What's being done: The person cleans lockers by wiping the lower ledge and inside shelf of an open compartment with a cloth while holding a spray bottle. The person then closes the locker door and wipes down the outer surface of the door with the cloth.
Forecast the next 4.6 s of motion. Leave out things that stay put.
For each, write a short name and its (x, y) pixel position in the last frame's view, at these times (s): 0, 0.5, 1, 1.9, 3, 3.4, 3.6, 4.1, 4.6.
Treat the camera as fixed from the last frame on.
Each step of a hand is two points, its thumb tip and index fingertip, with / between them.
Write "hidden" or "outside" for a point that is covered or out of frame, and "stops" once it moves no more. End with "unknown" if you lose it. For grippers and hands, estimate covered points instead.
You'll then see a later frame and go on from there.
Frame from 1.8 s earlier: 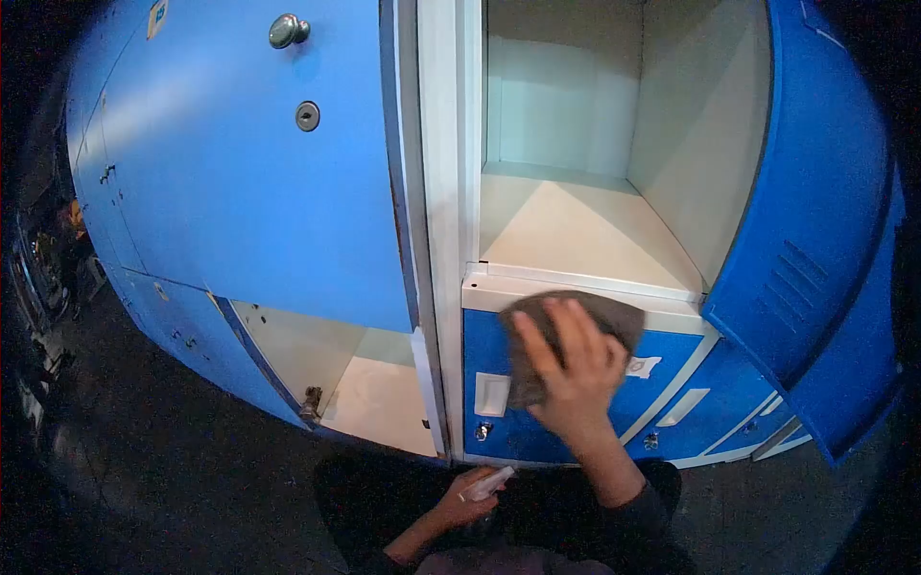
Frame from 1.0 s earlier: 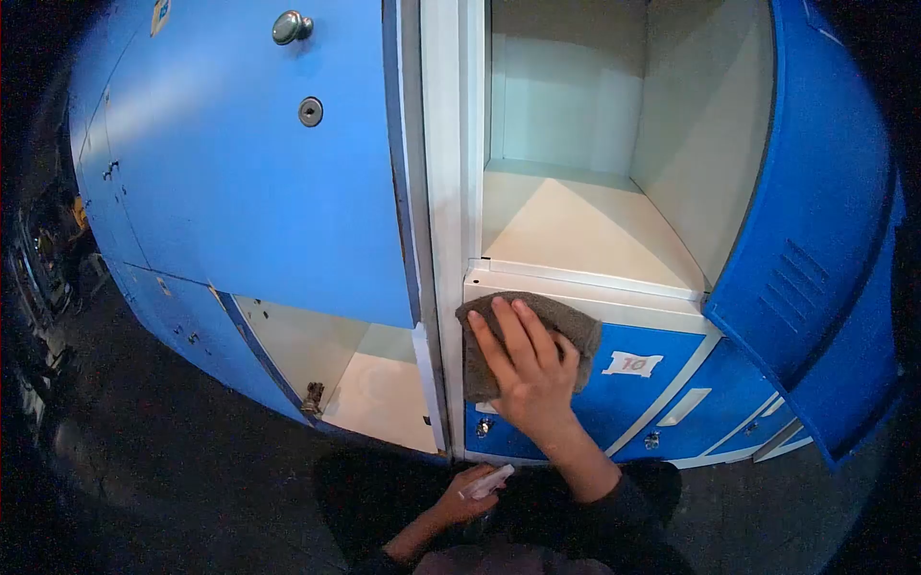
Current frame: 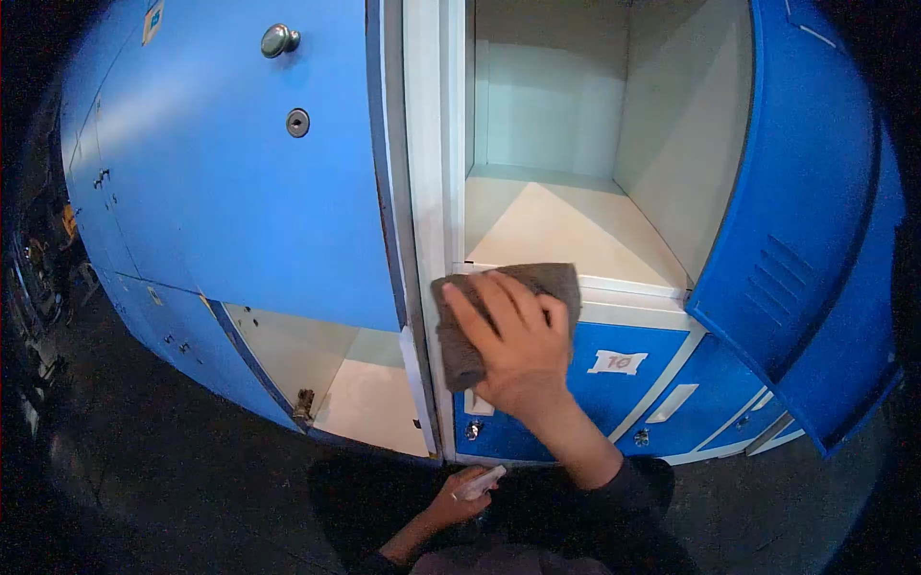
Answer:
gray-brown cleaning cloth: (501, 316) (631, 318) (538, 307) (510, 308) (635, 467) (710, 385) (637, 208) (538, 254) (497, 189)
clear spray bottle: (475, 497) (474, 496) (471, 499) (471, 497) (485, 373) (469, 384) (455, 392) (446, 380) (468, 363)
left hand: (488, 497)/(496, 473) (488, 496)/(496, 473) (490, 495)/(491, 472) (488, 499)/(489, 470) (523, 323)/(478, 267) (499, 359)/(497, 284) (483, 372)/(486, 285) (478, 370)/(485, 286) (480, 372)/(482, 291)
right hand: (475, 353)/(455, 288) (582, 343)/(608, 284) (501, 341)/(502, 279) (473, 344)/(469, 275) (624, 466)/(617, 448) (757, 410)/(747, 370) (601, 241)/(611, 155) (503, 259)/(487, 224) (471, 178)/(474, 176)

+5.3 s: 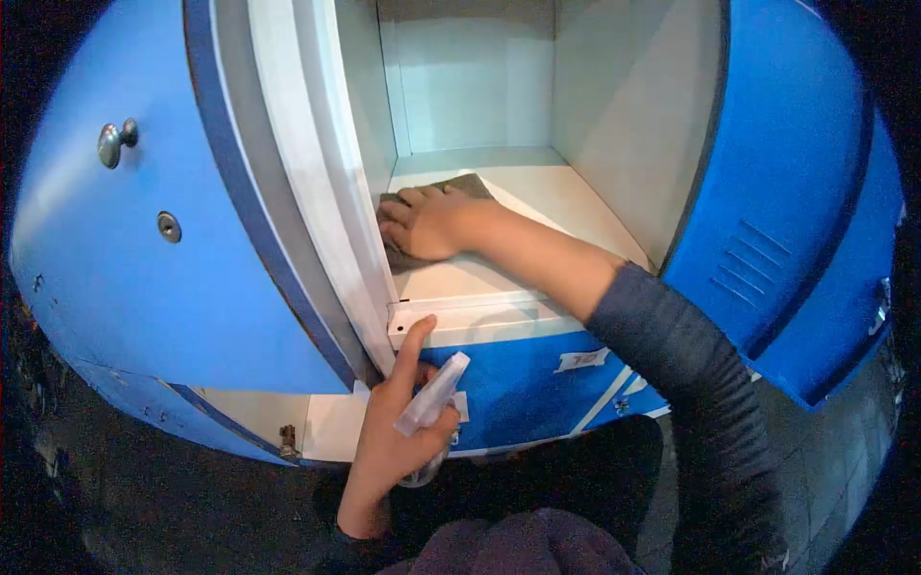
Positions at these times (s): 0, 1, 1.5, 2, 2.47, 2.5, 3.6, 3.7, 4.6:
gray-brown cleaning cloth: (429, 218) (423, 165) (516, 158) (538, 195) (563, 266) (557, 259) (482, 181) (481, 191) (417, 185)
right hand: (385, 231)/(387, 205) (399, 166)/(399, 160) (494, 160)/(499, 146) (501, 186)/(518, 168) (511, 252)/(516, 220) (506, 246)/(510, 217) (440, 179)/(458, 158) (435, 192)/(454, 169) (389, 184)/(389, 172)

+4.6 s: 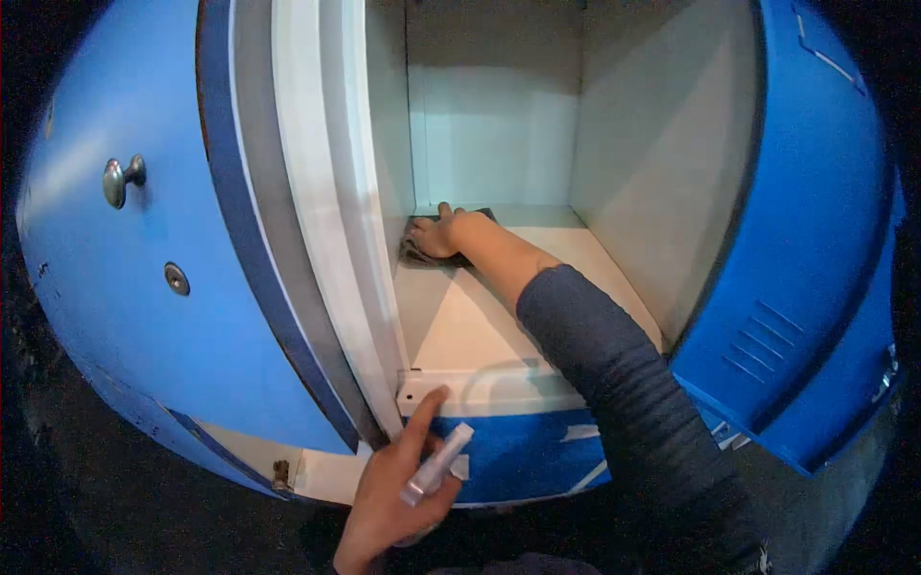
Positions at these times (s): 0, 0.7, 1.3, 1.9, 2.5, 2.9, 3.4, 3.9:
gray-brown cleaning cloth: (440, 239) (448, 251) (454, 308) (498, 215) (553, 243) (581, 344) (522, 251) (530, 226)
clear spray bottle: (432, 479) (437, 479) (431, 493) (436, 475) (427, 489) (432, 500) (431, 490) (431, 482)
right hand: (413, 235)/(414, 221) (411, 251)/(417, 229) (414, 316)/(411, 284) (478, 216)/(491, 210) (520, 235)/(541, 219) (551, 347)/(552, 300) (485, 255)/(490, 236) (505, 217)/(521, 211)

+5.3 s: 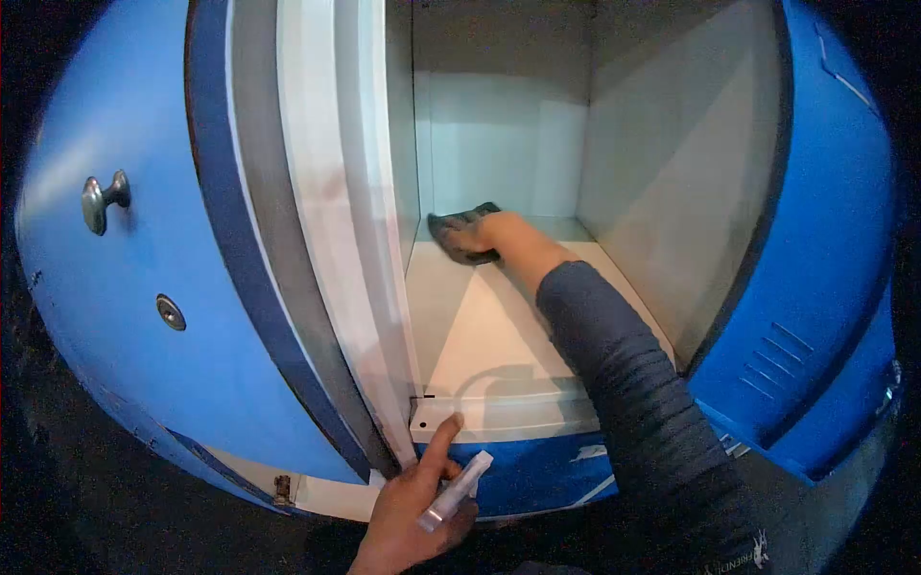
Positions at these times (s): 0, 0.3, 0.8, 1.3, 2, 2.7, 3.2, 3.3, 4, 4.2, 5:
gray-brown cleaning cloth: (462, 234) (544, 229) (572, 284) (581, 328) (537, 239) (534, 380) (462, 248) (461, 239) (468, 307) (493, 369) (506, 237)
clear spray bottle: (450, 500) (454, 499) (442, 518) (444, 517) (451, 498) (440, 519) (450, 500) (451, 499) (447, 515) (441, 520) (448, 501)
right hand: (447, 238)/(455, 224) (526, 229)/(552, 224) (532, 277)/(560, 256) (537, 324)/(547, 291) (512, 237)/(531, 231) (481, 403)/(480, 340) (423, 242)/(442, 230) (421, 232)/(438, 221) (412, 316)/(416, 286) (433, 397)/(420, 350) (482, 233)/(500, 222)

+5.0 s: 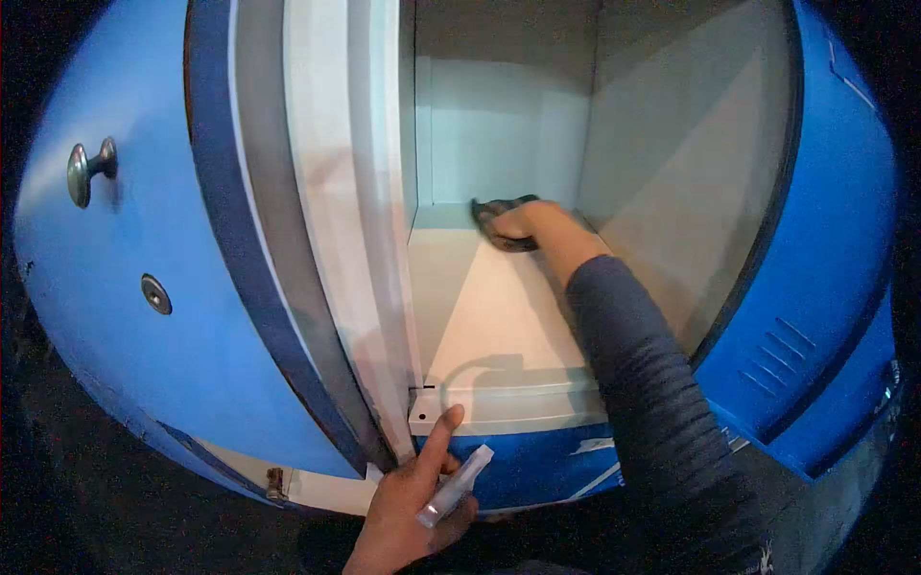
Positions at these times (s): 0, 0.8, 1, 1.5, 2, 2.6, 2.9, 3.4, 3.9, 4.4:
gray-brown cleaning cloth: (507, 224) (584, 313) (555, 342) (565, 389) (676, 519) (841, 298) (878, 172) (856, 240) (862, 131) (850, 229)
clear spray bottle: (450, 497) (447, 523) (453, 529) outside (738, 525) (516, 531) (503, 522) (495, 511) (490, 510) (496, 516)
left hand: (468, 507)/(448, 409) (471, 502)/(450, 411) (474, 506)/(438, 422) (514, 559)/(506, 499) (769, 491)/(802, 361) (532, 528)/(537, 507) (517, 520)/(519, 497) (510, 503)/(513, 488) (502, 500)/(505, 487) (510, 516)/(507, 487)
right hand: (483, 220)/(501, 210) (539, 314)/(544, 275) (502, 367)/(494, 311) (517, 451)/(515, 392) (721, 508)/(703, 489) (777, 317)/(811, 250) (830, 142)/(834, 75) (799, 237)/(823, 157) unknown

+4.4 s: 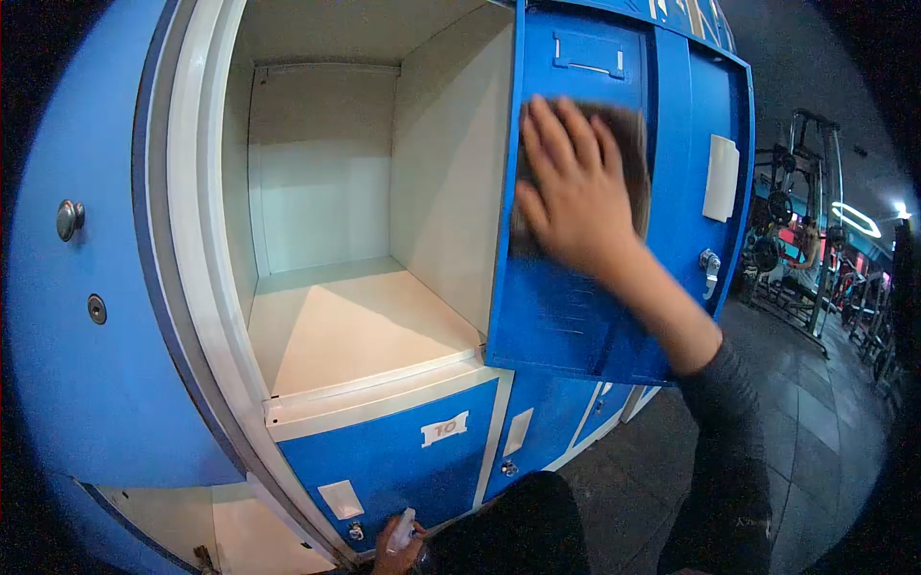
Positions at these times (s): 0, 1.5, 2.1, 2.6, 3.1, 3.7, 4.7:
gray-brown cleaning cloth: (581, 175) (585, 172) (582, 216) (586, 134) (579, 200) (591, 115) (561, 308)
right hand: (521, 185)/(531, 120) (529, 172)/(545, 111) (527, 224)/(542, 155) (535, 137)/(535, 77) (526, 222)/(525, 153) (529, 101)/(560, 47) (546, 319)/(600, 276)

